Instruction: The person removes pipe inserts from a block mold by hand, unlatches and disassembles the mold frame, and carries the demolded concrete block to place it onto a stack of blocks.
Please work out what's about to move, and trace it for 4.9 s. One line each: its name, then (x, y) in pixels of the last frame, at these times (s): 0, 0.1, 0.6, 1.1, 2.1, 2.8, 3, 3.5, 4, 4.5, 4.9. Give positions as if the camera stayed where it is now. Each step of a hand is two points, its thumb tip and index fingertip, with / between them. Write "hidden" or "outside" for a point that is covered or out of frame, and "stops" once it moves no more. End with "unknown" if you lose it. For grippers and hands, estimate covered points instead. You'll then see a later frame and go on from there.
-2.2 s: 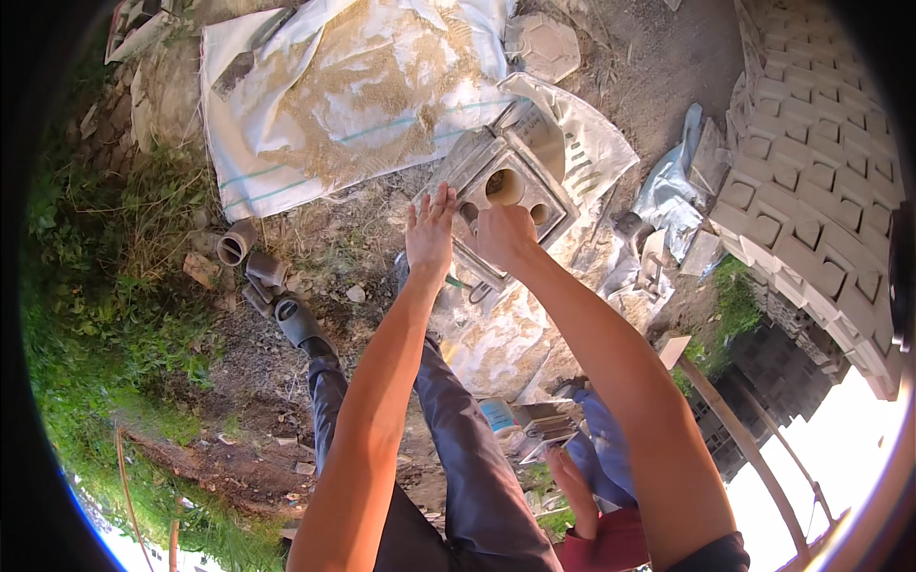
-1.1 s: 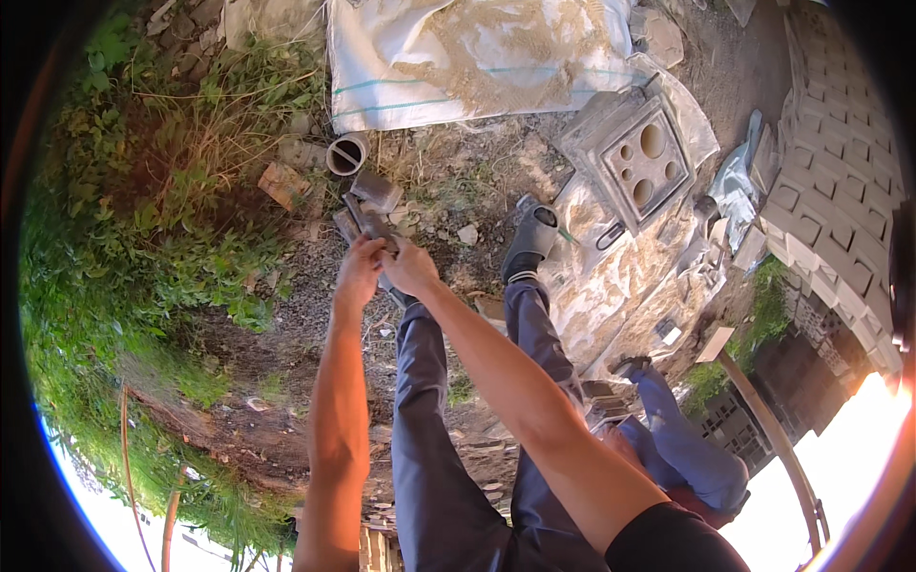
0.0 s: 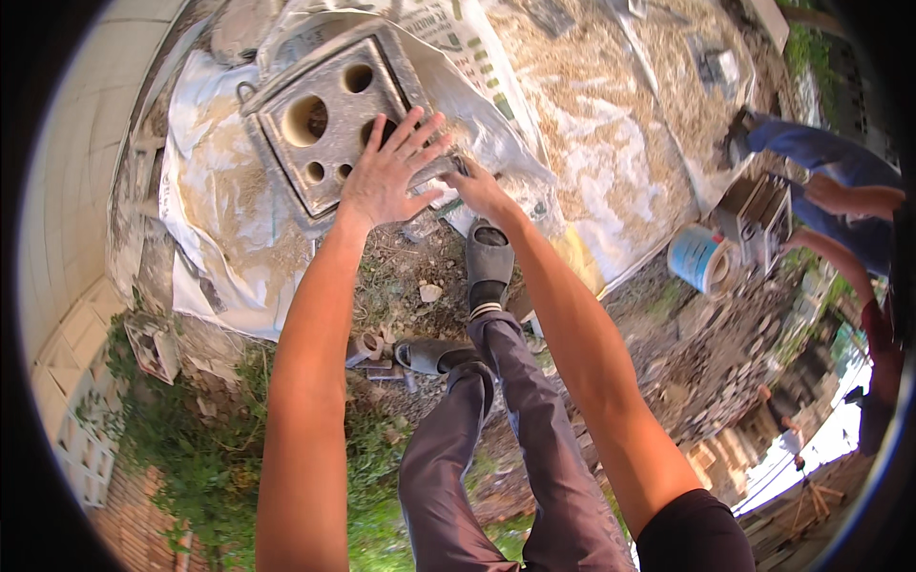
right hand: (449, 171)/(463, 158) (460, 158)/(450, 162) (445, 184)/(458, 178) (452, 178)/(465, 172) (459, 173)/(467, 172) (452, 186)/(468, 168) (456, 181)/(468, 174) (448, 179)/(460, 173) (471, 154)/(483, 156) (447, 75)/(448, 71) (387, 109)/(407, 77)

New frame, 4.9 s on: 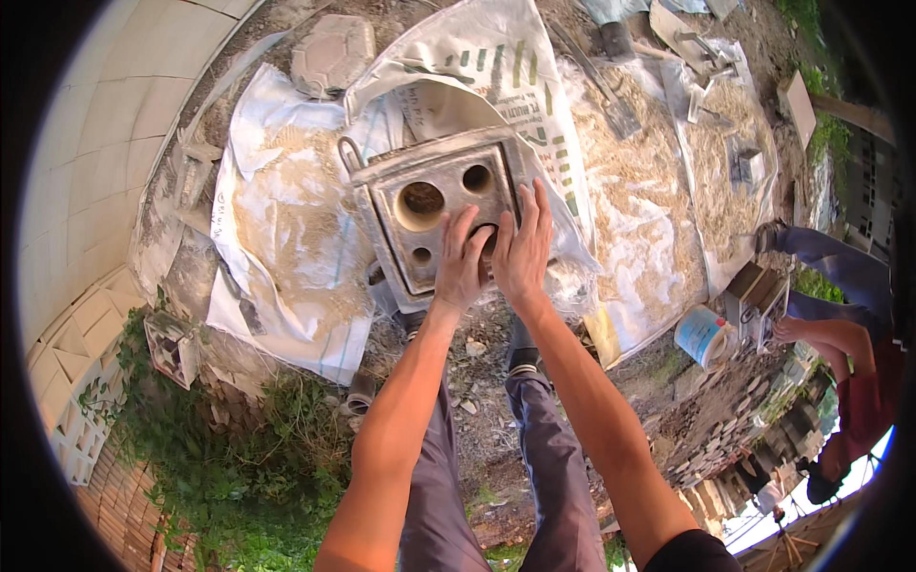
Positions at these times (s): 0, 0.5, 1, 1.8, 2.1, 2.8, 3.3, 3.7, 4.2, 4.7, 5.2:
left hand: (489, 247)/(490, 225) (349, 131)/(365, 139) (365, 135)/(368, 144) (372, 135)/(369, 141) (373, 134)/(368, 138) (353, 153)/(350, 156) (350, 179)/(350, 191) (389, 237)/(398, 243) (383, 233)/(381, 231) (399, 237)/(387, 230) (388, 248)/(372, 244)
right hand: (504, 211)/(525, 184) (373, 212)/(404, 159) (383, 223)/(407, 163) (383, 223)/(409, 163) unknown

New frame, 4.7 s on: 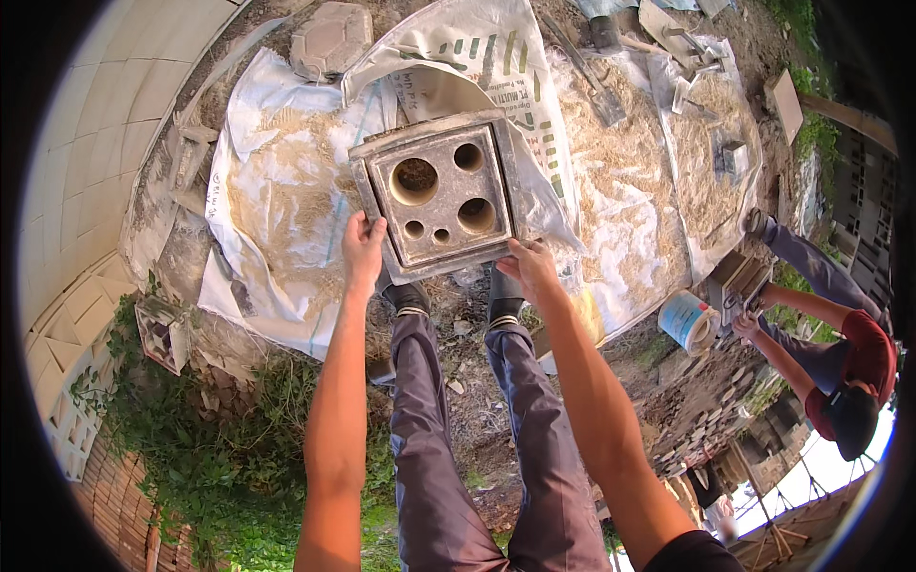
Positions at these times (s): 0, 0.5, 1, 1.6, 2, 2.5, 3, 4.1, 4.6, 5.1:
L-shaped metal mold frame half with latch pins: (401, 276) (389, 289) (421, 357) (542, 327) (556, 307) stops
L-shaped metal mold frame half: (497, 119) (497, 119) (497, 119) (497, 119) (497, 119) (496, 118) (488, 119) (500, 26) stops
left hand: (385, 218)/(374, 213) (375, 229)/(359, 226) (367, 302)/(370, 307) (491, 294)/(486, 293) (497, 315)/(490, 308) (392, 145)/(385, 130) (391, 144)/(389, 135) (408, 48)/(407, 40) (381, 217)/(373, 223) (385, 193)/(371, 209)
right hand: (512, 236)/(512, 242) (495, 257)/(503, 255) (496, 307)/(495, 303) (577, 290)/(594, 278) (562, 318)/(566, 309) (518, 208)/(519, 197) (508, 187)/(509, 181) (537, 76)/(546, 66) (504, 209)/(514, 208) (490, 210)/(505, 205)

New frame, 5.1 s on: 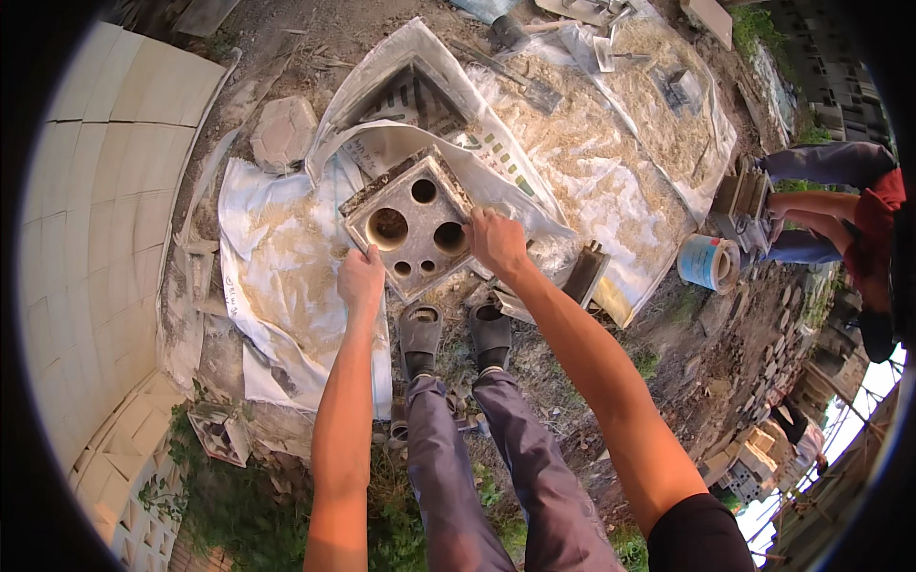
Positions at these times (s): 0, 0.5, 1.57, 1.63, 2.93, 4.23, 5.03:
square metal plate with five holes: (417, 230) (418, 231) (419, 229) (419, 229) (559, 433) (387, 365) (389, 361)
left hand: (374, 247)/(367, 264) (373, 244)/(366, 259) (378, 243)/(370, 261) (378, 244)/(369, 261) (521, 440)/(512, 453) (388, 389)/(394, 394) (466, 454)/(475, 459)
right hand: (467, 229)/(479, 219) (470, 225)/(481, 219) (474, 229)/(483, 224) (474, 230)/(483, 225) (603, 430)/(608, 428) (397, 333)/(398, 325) (651, 325)/(649, 318)

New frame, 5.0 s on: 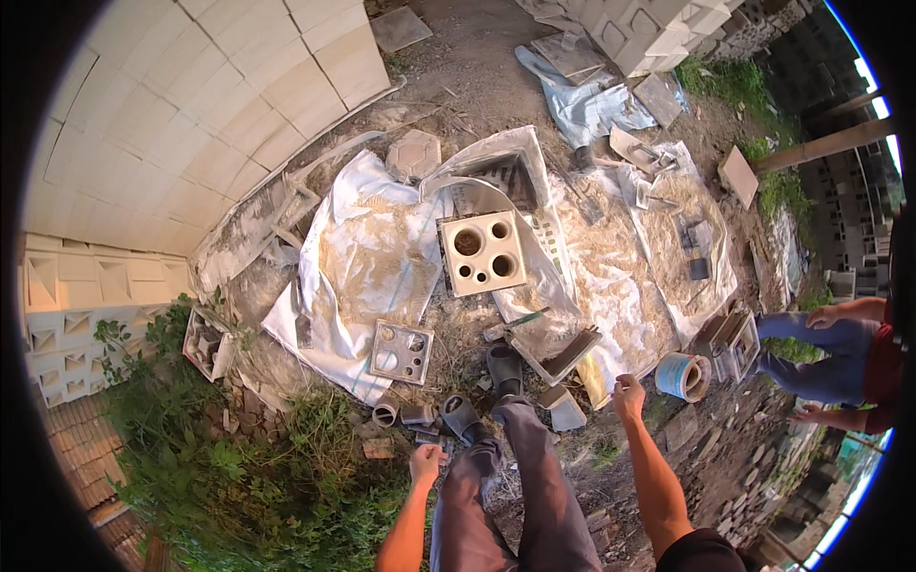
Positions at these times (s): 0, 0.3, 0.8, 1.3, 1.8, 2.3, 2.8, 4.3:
left hand: (435, 443)/(439, 452) (429, 391)/(429, 402) (402, 300)/(402, 303) (432, 286)/(431, 283) (436, 274)/(434, 264) (429, 274)/(430, 269) (426, 246)/(430, 250) (413, 276)/(410, 274)
right hand: (618, 382)/(617, 378) (568, 371)/(568, 374) (546, 291)/(541, 293) (521, 276)/(518, 279) (521, 257)/(516, 259) (517, 261)/(514, 265) (516, 237)/(512, 244) (513, 237)/(503, 244)

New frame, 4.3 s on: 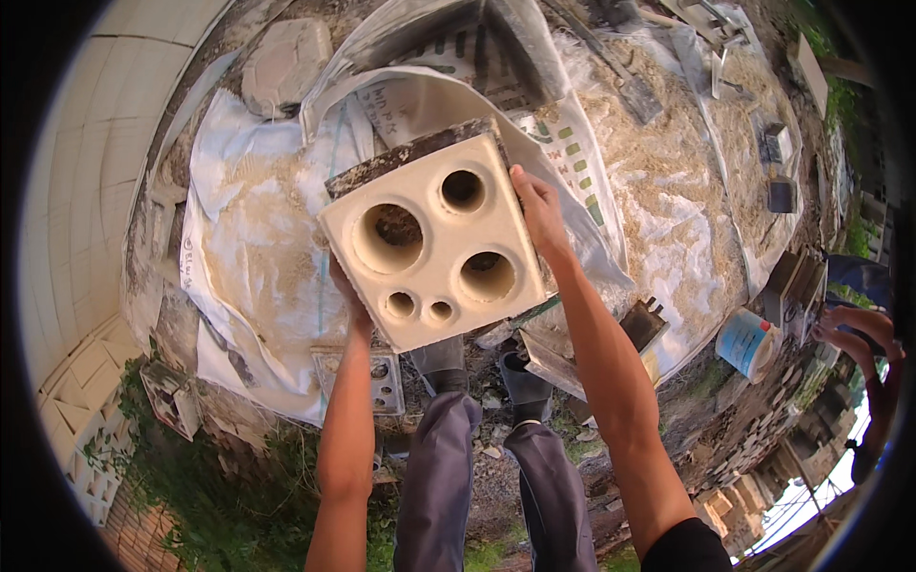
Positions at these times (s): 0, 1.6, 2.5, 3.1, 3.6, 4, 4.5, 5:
concrete block with five round holes on a base board: (435, 243) (476, 527) hidden hidden hidden hidden hidden hidden
left hand: (352, 268)/(351, 258) (312, 407)/(350, 421) (107, 429)/(148, 448) unknown
right hand: (517, 170)/(498, 183) (658, 331)/(610, 343) (260, 539)/(292, 419) unknown

